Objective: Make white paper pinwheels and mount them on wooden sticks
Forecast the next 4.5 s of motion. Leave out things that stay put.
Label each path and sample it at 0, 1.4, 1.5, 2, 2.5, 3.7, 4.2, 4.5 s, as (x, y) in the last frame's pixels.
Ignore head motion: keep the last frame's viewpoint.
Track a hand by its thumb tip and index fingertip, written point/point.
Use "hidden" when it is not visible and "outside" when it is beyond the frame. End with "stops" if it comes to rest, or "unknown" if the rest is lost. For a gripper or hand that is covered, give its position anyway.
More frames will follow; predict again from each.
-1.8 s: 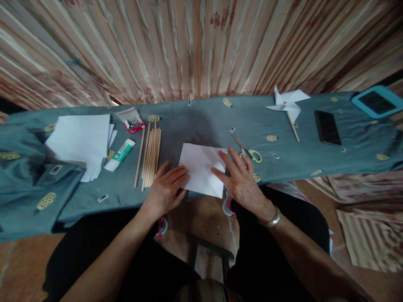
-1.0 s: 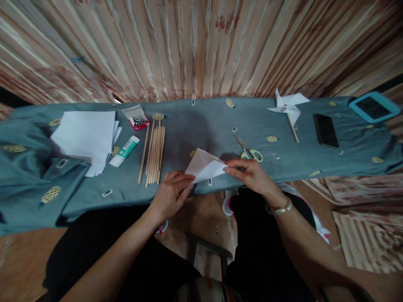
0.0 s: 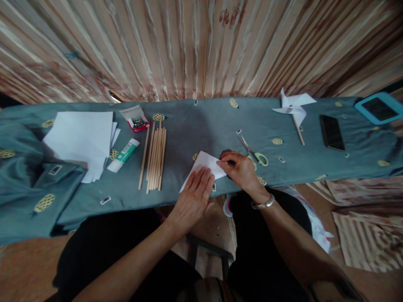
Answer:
square white paper sheet: (203, 167) (205, 167) (206, 167) (210, 170) (209, 172) (217, 164) (215, 142) (207, 140)
left hand: (212, 199)/(214, 177) (210, 199)/(215, 178) (210, 199)/(214, 178) (193, 206)/(198, 184) (181, 214)/(186, 192) (209, 170)/(203, 163) (200, 152)/(199, 149) (190, 146)/(188, 142)
right hand: (219, 161)/(219, 165) (215, 174)/(220, 156) (215, 177)/(221, 156) (230, 171)/(236, 153) (241, 170)/(239, 155) (251, 162)/(250, 162) (253, 159)/(255, 151) (249, 160)/(250, 153)

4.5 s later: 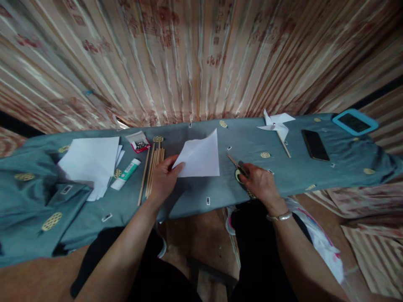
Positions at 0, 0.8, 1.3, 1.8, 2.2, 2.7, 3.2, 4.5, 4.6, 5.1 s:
square white paper sheet: (200, 158) (181, 144) (186, 147) (187, 148) (188, 149) (188, 149) (188, 149) (195, 155) (195, 155) (198, 157)
green-handled scissors: (239, 168) (215, 185) (211, 185) (210, 185) (210, 186) (211, 185) (211, 186) (211, 183) stops
left hand: (185, 164)/(184, 160) (166, 149)/(164, 150) (172, 151)/(171, 151) (173, 152)/(172, 154) (174, 152)/(172, 153) (174, 153)/(172, 151) (173, 153)/(171, 152) (182, 159)/(180, 160) (182, 158)/(180, 160) (184, 161)/(183, 161)
right hand: (241, 174)/(241, 167) (216, 197)/(206, 189) (212, 197)/(201, 189) (210, 197)/(201, 189) (211, 199)/(201, 191) (209, 199)/(202, 190) (208, 198)/(203, 189) (208, 195)/(208, 191) (207, 195)/(208, 190) (207, 194)/(204, 189)

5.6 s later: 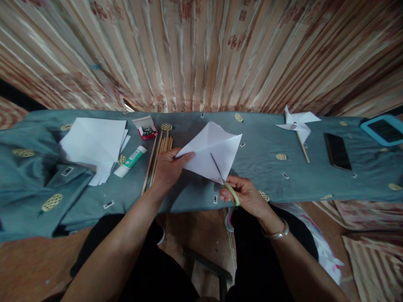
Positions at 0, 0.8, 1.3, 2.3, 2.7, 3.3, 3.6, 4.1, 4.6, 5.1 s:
square white paper sheet: (210, 150) (210, 151) (202, 144) (226, 158) (206, 157) (198, 144) (185, 135) (193, 142) (198, 144) (197, 143)
green-handled scissors: (224, 181) (224, 181) (224, 186) (255, 160) (230, 164) (228, 173) (218, 195) (214, 194) stops
left hand: (195, 154)/(193, 155) (195, 155)/(193, 156) (188, 148)/(186, 148) (204, 159)/(194, 140) (221, 178)/(214, 163) (197, 155)/(192, 152) (189, 147)/(182, 145) (196, 152)/(189, 145) (200, 154)/(193, 148) (199, 154)/(193, 149)
right hand: (217, 196)/(216, 190) (216, 196)/(217, 190) (225, 205)/(220, 197) (239, 168)/(244, 159) (221, 168)/(226, 158) (215, 182)/(216, 174) (212, 211)/(212, 205) (207, 206)/(208, 205) (206, 202)/(208, 203) (206, 205)/(207, 200)

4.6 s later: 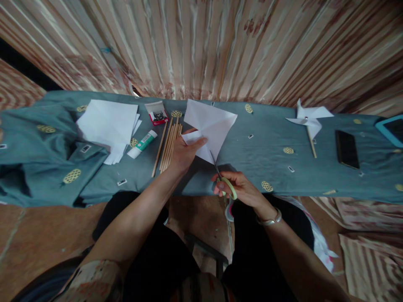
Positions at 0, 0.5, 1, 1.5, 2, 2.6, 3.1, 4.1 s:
square white paper sheet: (208, 129) (208, 128) (207, 129) (202, 127) (204, 129) (208, 132) (211, 133) (214, 136)
left hand: (210, 139)/(203, 134) (209, 139)/(203, 135) (209, 138)/(202, 134) (205, 141)/(200, 136) (211, 145)/(204, 146) (211, 144)/(205, 141) (213, 147)/(205, 144) (214, 153)/(209, 151)
right hand: (214, 184)/(214, 187) (214, 186)/(213, 184) (213, 187)/(212, 183) (214, 187)/(213, 182) (212, 183)/(213, 179) (213, 183)/(213, 180) (213, 183)/(214, 180) (213, 182)/(222, 185)

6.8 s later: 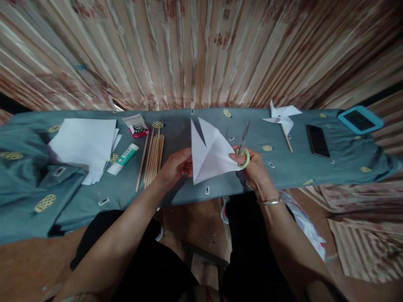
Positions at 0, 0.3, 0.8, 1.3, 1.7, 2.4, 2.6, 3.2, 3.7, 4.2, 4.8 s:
square white paper sheet: (210, 153) (208, 144) (187, 139) (182, 134) (183, 135) (183, 134) (182, 134) (182, 133) (187, 137) (186, 138) (191, 141)
green-handled scissors: (242, 148) (236, 150) (218, 163) (208, 183) (207, 182) (207, 182) (206, 181) (206, 180) (208, 180) stops
left hand: (195, 154)/(198, 157) (209, 166)/(207, 157) (175, 144)/(177, 141) (170, 138)/(167, 129) (172, 140)/(170, 130) (171, 140)/(167, 130) (171, 138)/(165, 129) (169, 138)/(168, 132) (175, 141)/(172, 133) (174, 143)/(171, 133) (181, 145)/(179, 137)
right hand: (228, 155)/(231, 151) (221, 153)/(225, 152) (213, 166)/(209, 170) (206, 188)/(199, 191) (204, 188)/(198, 190) (201, 190)/(198, 188) (201, 191)/(198, 187) (200, 192)/(199, 187) (200, 189)/(199, 186) (199, 190)/(199, 185) (201, 186)/(200, 185)

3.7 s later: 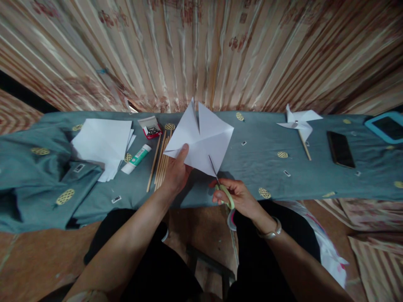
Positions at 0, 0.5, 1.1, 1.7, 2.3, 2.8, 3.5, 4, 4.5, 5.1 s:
square white paper sheet: (200, 140) (199, 140) (204, 144) (204, 143) (208, 147) (208, 147) (207, 147) (200, 144) (212, 156) (220, 174)
green-handled scissors: (220, 185) (219, 184) (221, 183) (221, 182) (222, 182) (222, 182) (222, 180) (222, 186) (280, 158) (256, 166)
left hand: (188, 144)/(185, 135) (187, 145)/(184, 135) (193, 148)/(191, 139) (194, 147)/(191, 139) (197, 150)/(192, 141) (197, 150)/(193, 143) (197, 150)/(193, 143) (189, 146)/(189, 141) (199, 155)/(199, 152) (212, 167)/(210, 164)
right hand: (212, 194)/(210, 190) (211, 194)/(210, 189) (214, 191)/(211, 189) (212, 193)/(213, 190) (212, 194)/(216, 193) (212, 195)/(217, 193) (211, 193)/(216, 190) (216, 198)/(214, 195) (261, 165)/(260, 159) (240, 178)/(242, 169)

